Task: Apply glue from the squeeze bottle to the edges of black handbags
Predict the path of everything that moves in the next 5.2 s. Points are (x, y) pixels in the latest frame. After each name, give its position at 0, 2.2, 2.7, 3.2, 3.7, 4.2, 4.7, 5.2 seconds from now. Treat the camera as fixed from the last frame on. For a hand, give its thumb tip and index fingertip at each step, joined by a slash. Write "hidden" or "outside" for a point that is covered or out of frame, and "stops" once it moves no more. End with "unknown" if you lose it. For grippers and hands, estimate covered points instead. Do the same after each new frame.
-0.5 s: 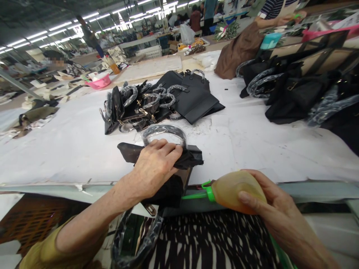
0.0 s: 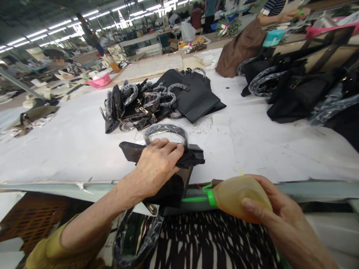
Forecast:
black handbag with wrapped handles: (165, 182) (152, 143) (163, 141) (173, 139) (183, 138) (171, 136) (183, 138) (185, 138)
glue squeeze bottle with green nozzle: (239, 197) hidden hidden (256, 38) (237, 68) (239, 80) (230, 88) (229, 91)
left hand: (175, 165)/(181, 150) (165, 122)/(170, 117) unknown

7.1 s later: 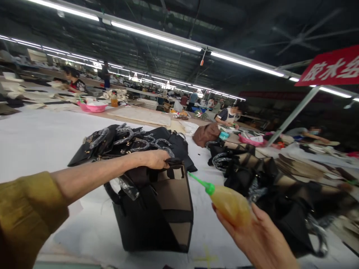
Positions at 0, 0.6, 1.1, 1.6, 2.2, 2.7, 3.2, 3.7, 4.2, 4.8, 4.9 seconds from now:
black handbag with wrapped handles: (153, 205) (155, 203) (156, 204) (146, 216) (141, 222) (141, 222) (142, 221) (142, 223) (145, 221) (144, 225) (144, 225)
glue squeeze bottle with green nozzle: (229, 204) (223, 208) (226, 214) (230, 202) (212, 209) (208, 209) (209, 210) (208, 214) (214, 208) (225, 196) (224, 196)
left hand: (167, 168)/(165, 170) (169, 168)/(165, 170) (169, 169)/(168, 171) (168, 172)/(169, 173) (165, 177)/(165, 177) (164, 178)/(163, 178) (165, 178)/(163, 178) (166, 179)/(166, 180) (169, 183)/(169, 182) stops
right hand: (250, 199)/(230, 193) (243, 212)/(225, 201) (236, 218)/(228, 207) (235, 210)/(232, 191) (233, 216)/(211, 202) (223, 216)/(210, 207) (220, 216)/(215, 205) (228, 218)/(214, 208) (218, 209)/(222, 191) (225, 200)/(231, 185) (225, 200)/(231, 185)

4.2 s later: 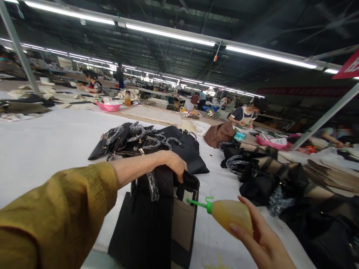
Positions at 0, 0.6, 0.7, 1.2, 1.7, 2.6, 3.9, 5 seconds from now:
black handbag with wrapped handles: (156, 220) (155, 224) (155, 225) (156, 228) (158, 231) (164, 213) (152, 215) outside
glue squeeze bottle with green nozzle: (231, 216) (244, 204) (243, 204) (239, 211) (244, 221) (252, 231) (222, 258) outside
left hand: (181, 183)/(180, 183) (181, 185)/(180, 182) (181, 185)/(180, 182) (182, 186)/(181, 184) (183, 188)/(182, 186) (186, 182)/(185, 182) (174, 210)/(174, 202) (161, 245)/(166, 233)
right hand: (235, 218)/(240, 198) (245, 209)/(251, 192) (245, 209)/(251, 193) (243, 223)/(243, 202) (248, 229)/(248, 209) (255, 240)/(260, 219) (226, 265)/(226, 244) outside/(224, 266)

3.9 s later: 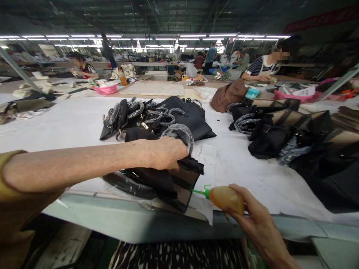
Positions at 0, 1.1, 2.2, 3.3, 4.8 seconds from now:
black handbag with wrapped handles: (157, 173) (146, 214) (158, 191) stops
glue squeeze bottle with green nozzle: (225, 199) (226, 217) (225, 197) (219, 236) (219, 250)
left hand: (177, 168)/(177, 162) (168, 193)/(172, 185) (171, 180)/(178, 169) (173, 180)/(178, 168) (176, 173)/(180, 163)
right hand: (229, 203)/(230, 189) (225, 220)/(228, 204) (225, 199)/(229, 188) (221, 239)/(222, 220) (220, 257)/(224, 230)

